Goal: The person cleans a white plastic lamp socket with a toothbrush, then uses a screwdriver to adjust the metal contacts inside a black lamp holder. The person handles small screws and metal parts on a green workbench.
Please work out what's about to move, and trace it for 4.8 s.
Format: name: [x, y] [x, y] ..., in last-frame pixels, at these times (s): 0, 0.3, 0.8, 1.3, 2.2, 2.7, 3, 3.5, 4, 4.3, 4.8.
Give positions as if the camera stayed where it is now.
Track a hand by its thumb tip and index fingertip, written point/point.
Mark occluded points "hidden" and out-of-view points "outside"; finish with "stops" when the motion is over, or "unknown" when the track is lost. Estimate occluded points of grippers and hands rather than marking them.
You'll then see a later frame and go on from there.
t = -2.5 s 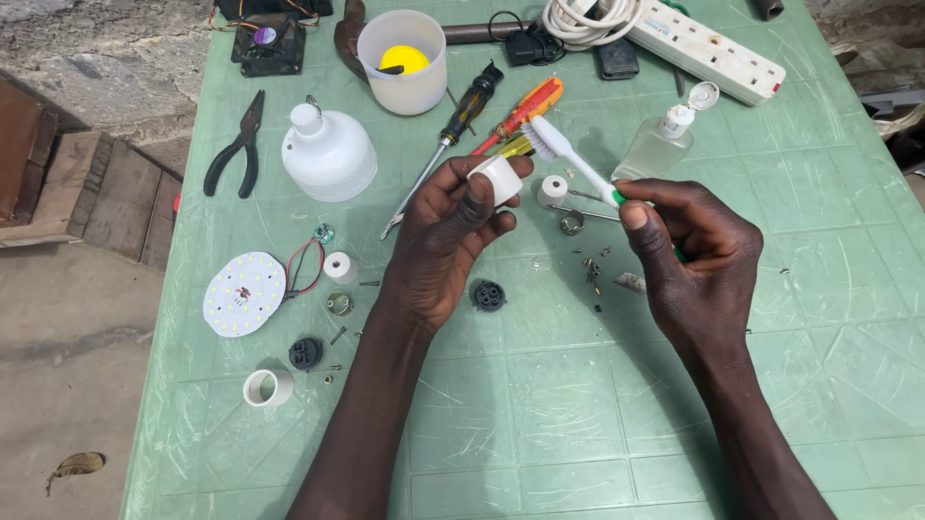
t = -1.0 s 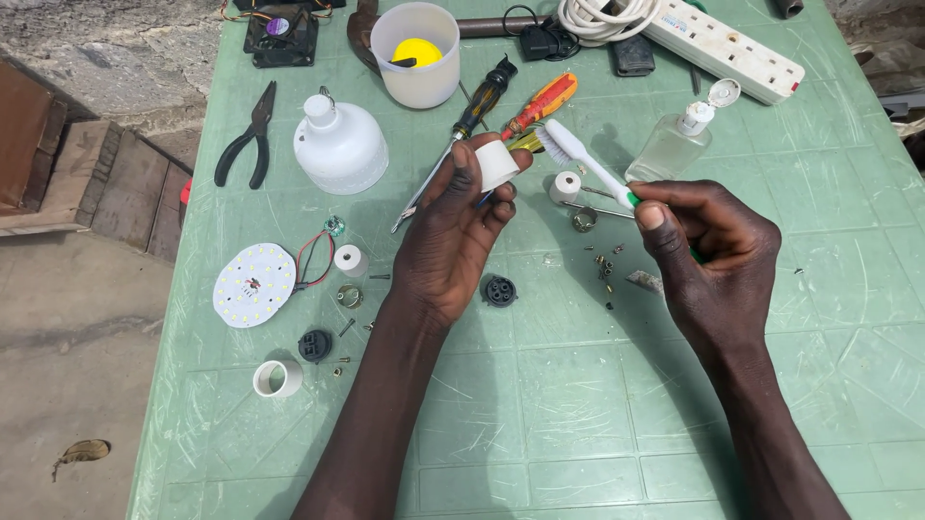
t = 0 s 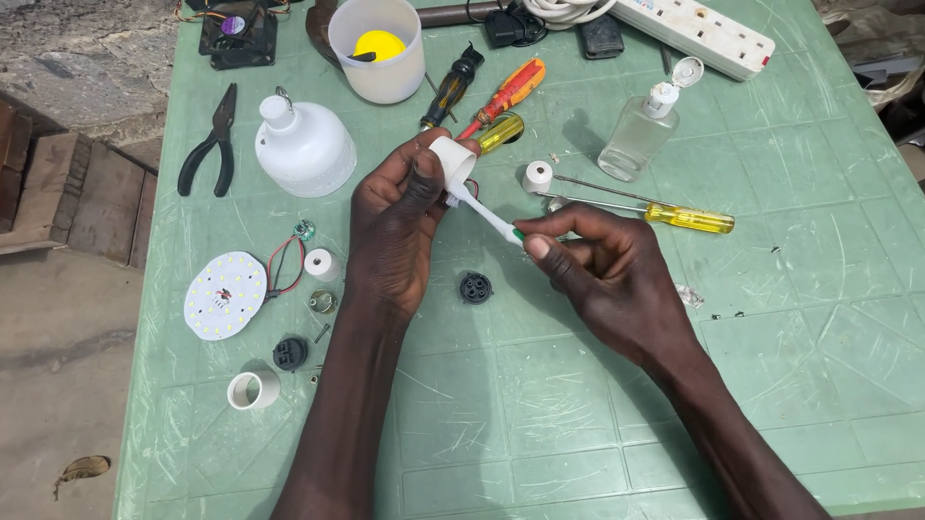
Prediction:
white and green toothbrush: [506, 228] [528, 198] [619, 229] [623, 268] [576, 252] [541, 251] [547, 251] [539, 261] [533, 276] [540, 264] [536, 262]
white plastic socket sleeve: [452, 160] [460, 160] [505, 193] [523, 238] [507, 241] [492, 247] [498, 247] [490, 250] stops
left hand: [430, 156]/[447, 136] [440, 153]/[455, 134] [486, 170]/[512, 171] [520, 262]/[542, 226] [484, 250]/[522, 225] [464, 256]/[493, 254] [463, 254]/[499, 257] [458, 261]/[493, 263] [467, 266]/[505, 255] [469, 261]/[502, 243] [480, 268]/[499, 244]
right hand: [530, 245]/[512, 239] [558, 215]/[544, 199] [662, 257]/[642, 251] [646, 299]/[637, 276] [612, 265]/[580, 250] [586, 271]/[552, 254] [596, 272]/[561, 251] [575, 281]/[554, 267] [565, 296]/[548, 281] [581, 283]/[560, 274] [569, 278]/[557, 270]

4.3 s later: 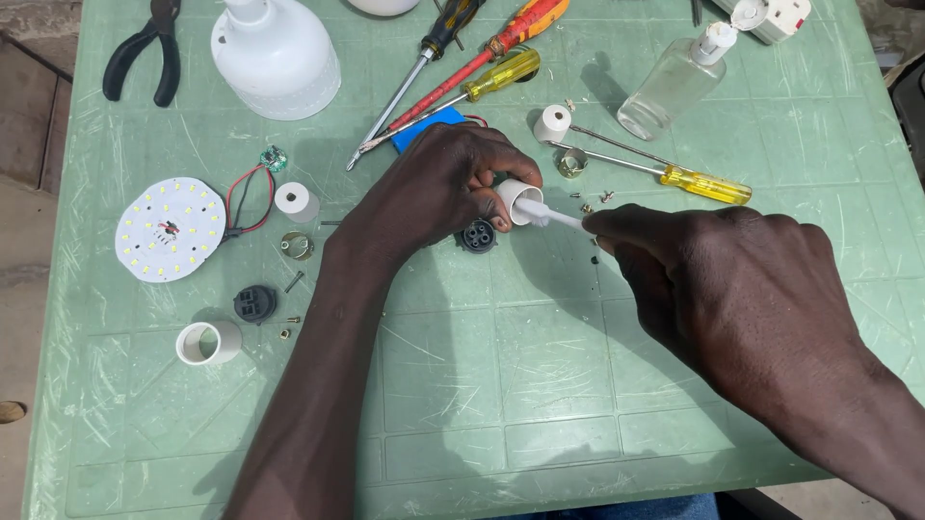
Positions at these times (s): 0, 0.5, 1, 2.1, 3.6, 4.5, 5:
white and green toothbrush: [577, 222] [572, 221] [566, 209] [549, 152] [538, 179] [544, 185] [538, 193]
white plastic socket sleeve: [520, 202] [516, 198] [513, 171] [490, 132] [477, 148] [484, 153] [492, 173]
left hand: [495, 213]/[536, 195] [502, 222]/[528, 196] [508, 200]/[515, 175] [449, 166]/[507, 112] [456, 174]/[487, 132] [467, 173]/[499, 140] [480, 204]/[518, 161]
right hand: [624, 247]/[596, 236] [612, 240]/[592, 231] [591, 223]/[567, 217] [581, 170]/[555, 157] [573, 192]/[537, 193] [583, 207]/[546, 199] [574, 218]/[541, 200]

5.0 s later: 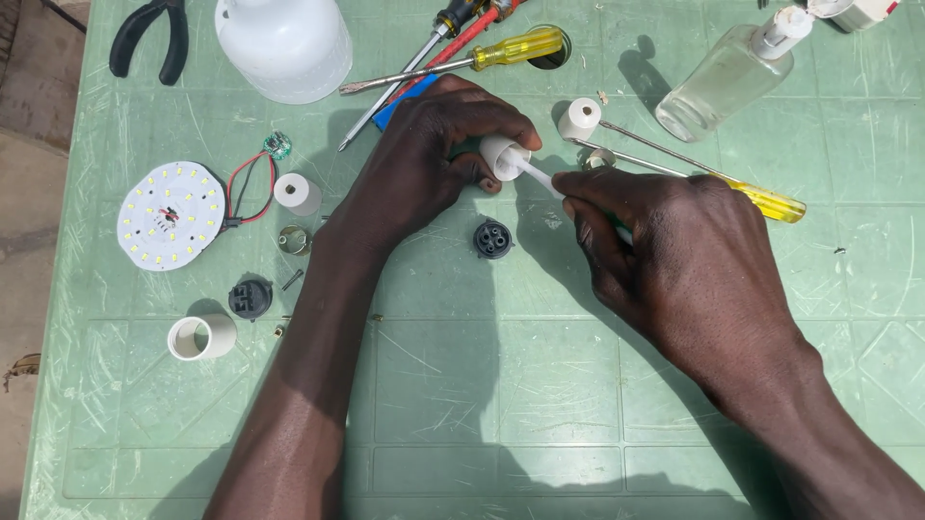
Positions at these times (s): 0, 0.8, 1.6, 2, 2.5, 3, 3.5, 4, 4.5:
white and green toothbrush: [551, 183] [518, 182] [523, 191] [526, 181] [533, 194] [538, 198] [659, 114] [732, 63] [760, 93]
white plastic socket sleeve: [504, 157] [477, 153] [491, 153] [492, 157] [475, 161] [480, 161] [490, 155] [532, 177] [532, 177]
white plastic socket cap: [580, 118] [580, 118] [580, 118] [580, 118] [580, 118] [580, 118] [580, 118] [569, 105] [555, 86]
left hand: [490, 191]/[533, 146] [471, 186]/[511, 137] [485, 185]/[524, 140] [494, 185]/[532, 140] [475, 187]/[525, 144] [480, 183]/[517, 143] [487, 199]/[502, 133] [612, 128]/[611, 120] [550, 123]/[561, 46]
right hand: [589, 214]/[554, 191] [571, 212]/[565, 247] [558, 227]/[525, 208] [561, 219]/[532, 188] [581, 237]/[549, 210] [559, 207]/[530, 205] [709, 127]/[667, 107] [780, 95]/[737, 73] [819, 113]/[767, 93]

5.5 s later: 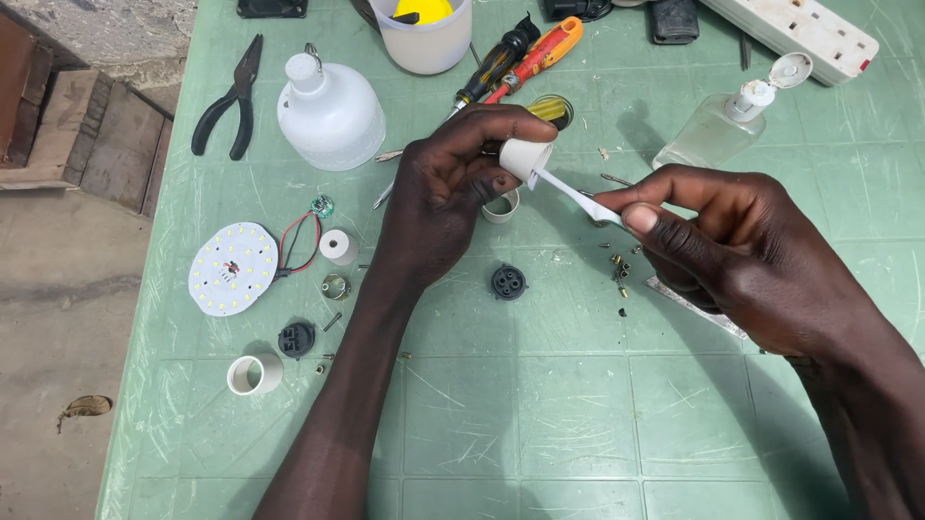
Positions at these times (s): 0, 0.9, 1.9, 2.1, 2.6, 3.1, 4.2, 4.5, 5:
white and green toothbrush: [604, 212] [589, 190] [597, 175] [588, 198] [606, 168] [603, 194] [655, 173] [632, 179] [591, 222]
white plastic socket cap: [525, 157] [508, 165] [508, 141] [512, 145] [525, 142] [521, 154] [466, 153] [485, 147] [505, 139]
left hand: [515, 174]/[545, 133] [489, 112]/[502, 195] [503, 142]/[515, 108] [519, 173]/[511, 107] [497, 121]/[542, 127] [506, 119]/[541, 108] [411, 90]/[484, 150] [434, 108]/[485, 124] [490, 150]/[508, 102]
right hand: [628, 216]/[585, 219] [620, 211]/[599, 184] [611, 198]/[608, 173] [604, 219]/[592, 200] [636, 190]/[624, 175] [613, 211]/[608, 193] [696, 194]/[660, 170] [665, 207]/[654, 170] [618, 245]/[579, 216]

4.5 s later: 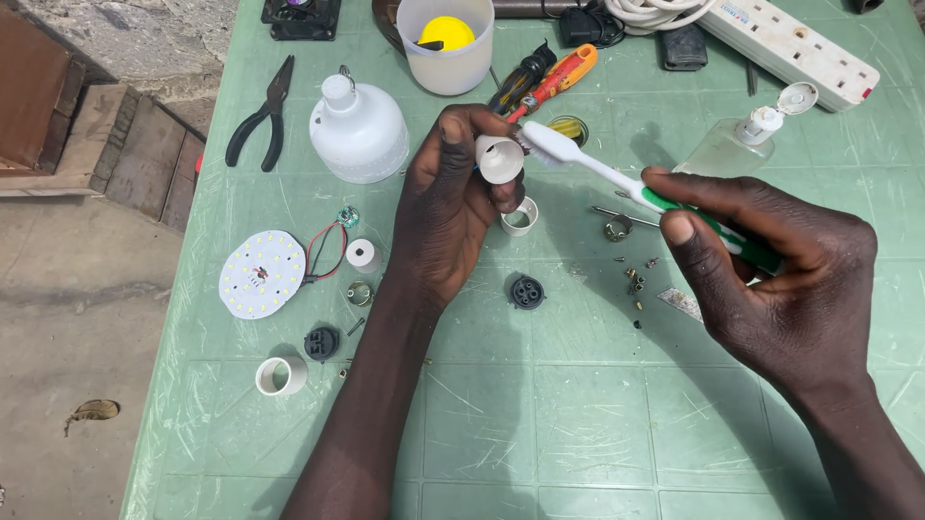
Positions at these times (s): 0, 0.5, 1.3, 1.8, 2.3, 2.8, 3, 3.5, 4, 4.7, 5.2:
white and green toothbrush: [639, 191] [599, 232] [666, 178] [619, 206] [623, 204] [620, 213] [630, 200] [641, 199] [632, 209] [627, 209] [625, 216]
white plastic socket cap: [499, 159] [519, 151] [497, 151] [518, 162] [533, 152] [527, 161] [531, 158] [537, 167] [538, 169] [528, 172] [532, 185]
left hand: [453, 121]/[500, 138] [505, 160]/[522, 118] [452, 122]/[477, 152] [491, 135]/[508, 142] [546, 165]/[548, 118] [539, 169]/[552, 133] [539, 169]/[546, 121] [537, 181]/[550, 128] [528, 172]/[553, 136] [517, 170]/[559, 144] [509, 168]/[553, 147]
right hand: [671, 217]/[660, 183] [625, 253]/[588, 226] [699, 213]/[670, 178] [648, 231]/[635, 214] [645, 230]/[637, 201] [641, 240]/[626, 207] [651, 231]/[636, 195] [667, 232]/[652, 197] [650, 237]/[637, 209] [649, 241]/[636, 206] [639, 245]/[624, 212]

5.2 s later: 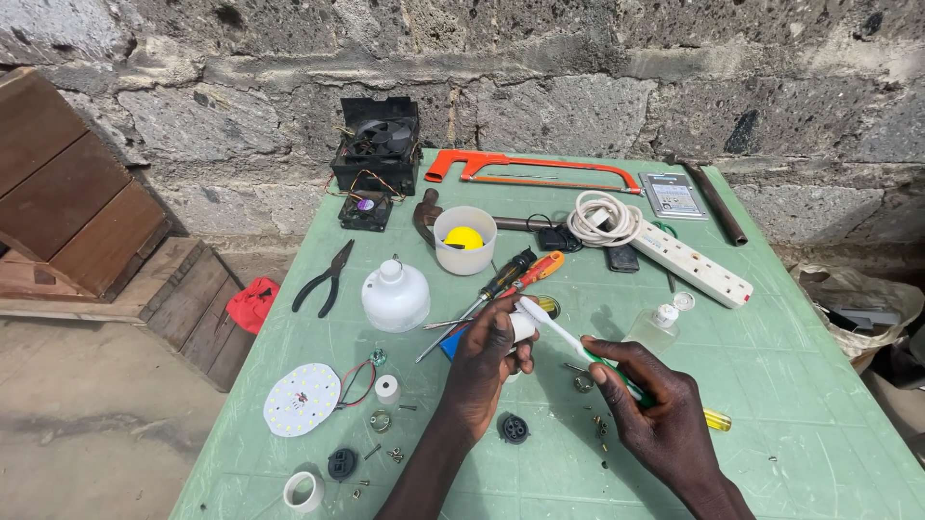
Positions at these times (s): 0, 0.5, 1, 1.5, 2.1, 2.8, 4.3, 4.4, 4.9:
white and green toothbrush: [584, 351] [573, 351] [551, 368] [551, 377] [570, 369] [580, 386] [566, 407] [575, 392] [599, 391]
white plastic socket cap: [520, 326] [522, 323] [513, 321] [518, 326] [529, 328] [541, 331] [528, 339] [532, 340] [546, 330]
left hand: [505, 313]/[534, 303] [509, 310]/[529, 314] [487, 298]/[526, 310] [497, 299]/[540, 320] [510, 303]/[539, 313] [529, 313]/[552, 312] [512, 312]/[549, 339] [521, 313]/[541, 334] [527, 310]/[560, 322]
right hand: [595, 371]/[584, 349] [580, 368]/[570, 345] [559, 395]/[551, 375] [558, 402]/[552, 383] [575, 393]/[568, 376] [585, 416]/[585, 394] [570, 435]/[569, 409] [578, 416]/[574, 395] [606, 418]/[606, 398]

